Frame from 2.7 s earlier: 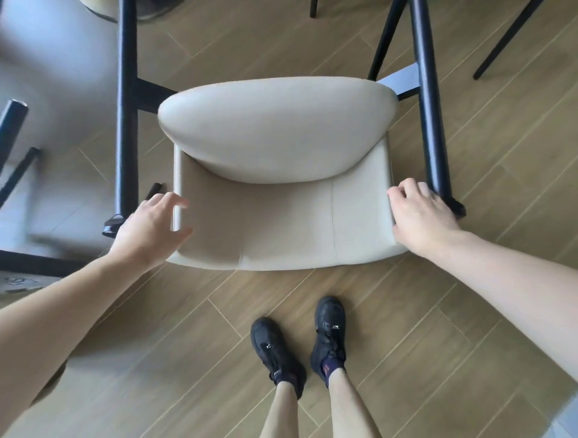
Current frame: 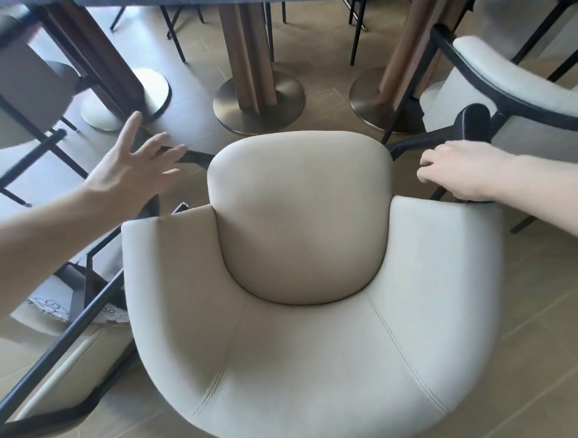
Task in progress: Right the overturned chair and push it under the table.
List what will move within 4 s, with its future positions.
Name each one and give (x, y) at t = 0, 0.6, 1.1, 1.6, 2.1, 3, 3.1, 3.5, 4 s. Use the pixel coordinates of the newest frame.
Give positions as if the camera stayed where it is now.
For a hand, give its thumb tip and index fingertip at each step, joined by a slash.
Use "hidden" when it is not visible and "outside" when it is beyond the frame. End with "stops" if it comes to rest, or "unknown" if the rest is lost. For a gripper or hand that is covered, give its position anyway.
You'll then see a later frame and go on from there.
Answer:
beige armchair with black frame: (303, 266) (300, 241) (295, 205) (293, 166) (293, 154) (305, 101) (305, 98) (307, 93) (305, 91)
left hand: (159, 187)/(181, 151) (195, 204)/(165, 157) (263, 291)/(272, 244) (274, 230)/(273, 188) (275, 213)/(273, 177) (286, 130)/(294, 95) (286, 126)/(294, 92) (300, 119)/(303, 89) (337, 29)/outside
right hand: (448, 178)/(423, 185) (348, 250)/(344, 248) (321, 298)/(320, 248) (307, 228)/(318, 185) (310, 211)/(320, 170) (312, 129)/(327, 92) (312, 126)/(325, 91) (325, 116)/(334, 85) (360, 36)/(370, 14)

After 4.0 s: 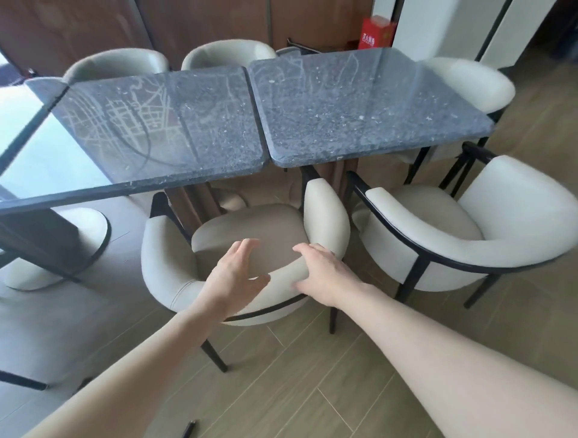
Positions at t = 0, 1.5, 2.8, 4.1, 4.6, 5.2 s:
beige armchair with black frame: (456, 226) (456, 226) (456, 226) (457, 216) (462, 233) (467, 233)
left hand: (267, 275)/(260, 243) outside (546, 264)/(525, 226) (513, 257)/(486, 232) (503, 279)/(479, 249) (513, 283)/(489, 255)
right hand: (290, 281)/(294, 248) outside (563, 259)/(533, 230) (551, 250)/(523, 227) (547, 275)/(521, 251) (555, 277)/(525, 252)

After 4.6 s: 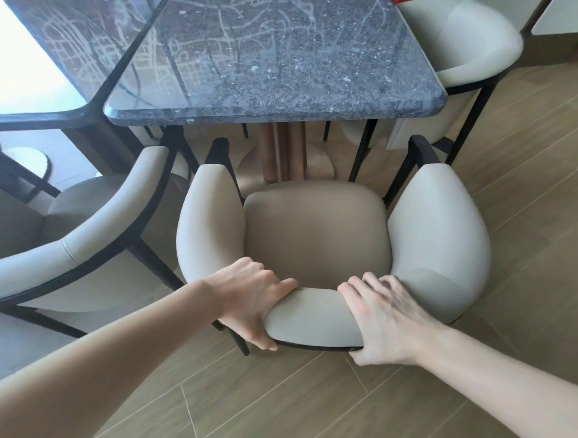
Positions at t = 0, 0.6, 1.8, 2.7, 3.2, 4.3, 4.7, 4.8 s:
beige armchair with black frame: (77, 230) (77, 230) (77, 230) (77, 230) (77, 230) (77, 230) (76, 247) (84, 242)
beige armchair with black frame: (321, 253) (323, 255) (324, 255) (303, 227) (292, 214) (292, 185) (271, 194) (266, 200)
left hand: (274, 346)/(284, 287) (294, 355)/(295, 300) (239, 191)/(203, 178) (214, 162)/(203, 169) (209, 150)/(198, 157) (195, 217)/(210, 203) (79, 284)/(67, 226) (61, 294)/(57, 231)
right hand: (353, 355)/(346, 305) (370, 361)/(356, 307) (412, 198)/(437, 166) (401, 166)/(435, 158) (381, 152)/(418, 146) (266, 211)/(284, 210) (210, 286)/(224, 220) (224, 281)/(229, 216)

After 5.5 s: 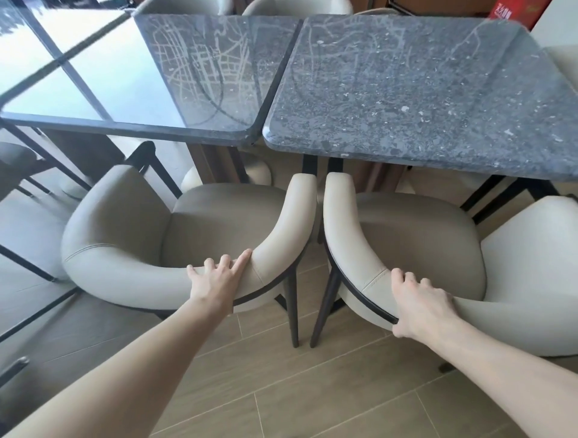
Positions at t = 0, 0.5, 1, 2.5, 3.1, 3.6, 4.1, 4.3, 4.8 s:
beige armchair with black frame: (203, 239) (206, 237) (218, 247) stops
left hand: (225, 310)/(244, 247) (233, 296)/(245, 252) (194, 246)/(187, 198) unknown
right hand: (399, 329)/(401, 285) (399, 328)/(402, 283) (296, 263)/(298, 211) unknown

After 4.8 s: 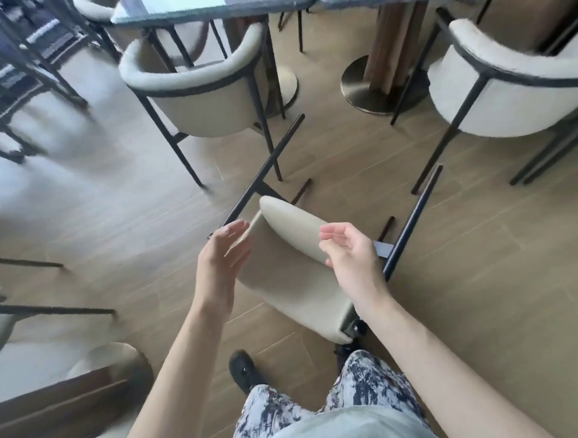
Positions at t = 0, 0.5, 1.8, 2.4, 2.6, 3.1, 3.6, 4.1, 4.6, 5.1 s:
beige armchair with black frame: (298, 262) (298, 262) (298, 262) (292, 278) (294, 276) (294, 266) (294, 233) (309, 215) (286, 222) (307, 186)
left hand: (229, 234)/(248, 223) (226, 241)/(237, 241) (271, 294)/(271, 301) (269, 290)/(272, 293) (268, 293)/(270, 295) (262, 299)/(263, 307) (269, 305)/(270, 279) (260, 257)/(279, 241) (253, 281)/(270, 265) (282, 238)/(294, 211)
right hand: (323, 244)/(319, 233) (297, 275)/(299, 269) (295, 311)/(294, 317) (306, 310)/(307, 313) (306, 311)/(306, 316) (310, 316)/(308, 328) (310, 283)/(304, 302) (311, 265)/(311, 284) (307, 279)/(307, 302) (344, 224)/(377, 221)

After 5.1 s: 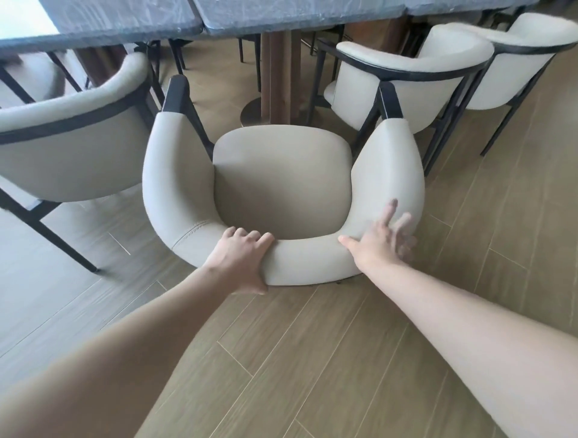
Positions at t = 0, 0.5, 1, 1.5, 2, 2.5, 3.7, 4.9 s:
beige armchair with black frame: (283, 203) (287, 169) (291, 155) (293, 143) (286, 125) (270, 109) (274, 88) (275, 80)
left hand: (266, 291)/(268, 247) (275, 227)/(268, 190) (278, 200)/(269, 171) (283, 189)/(272, 167) (305, 156)/(286, 137) (277, 139)/(275, 109) (267, 122)/(264, 98) (277, 74)/(271, 77)
right hand: (345, 240)/(381, 222) (336, 225)/(329, 183) (339, 199)/(327, 166) (352, 182)/(329, 162) (354, 147)/(331, 125) (342, 124)/(326, 102) (331, 104)/(320, 89) (316, 85)/(305, 79)

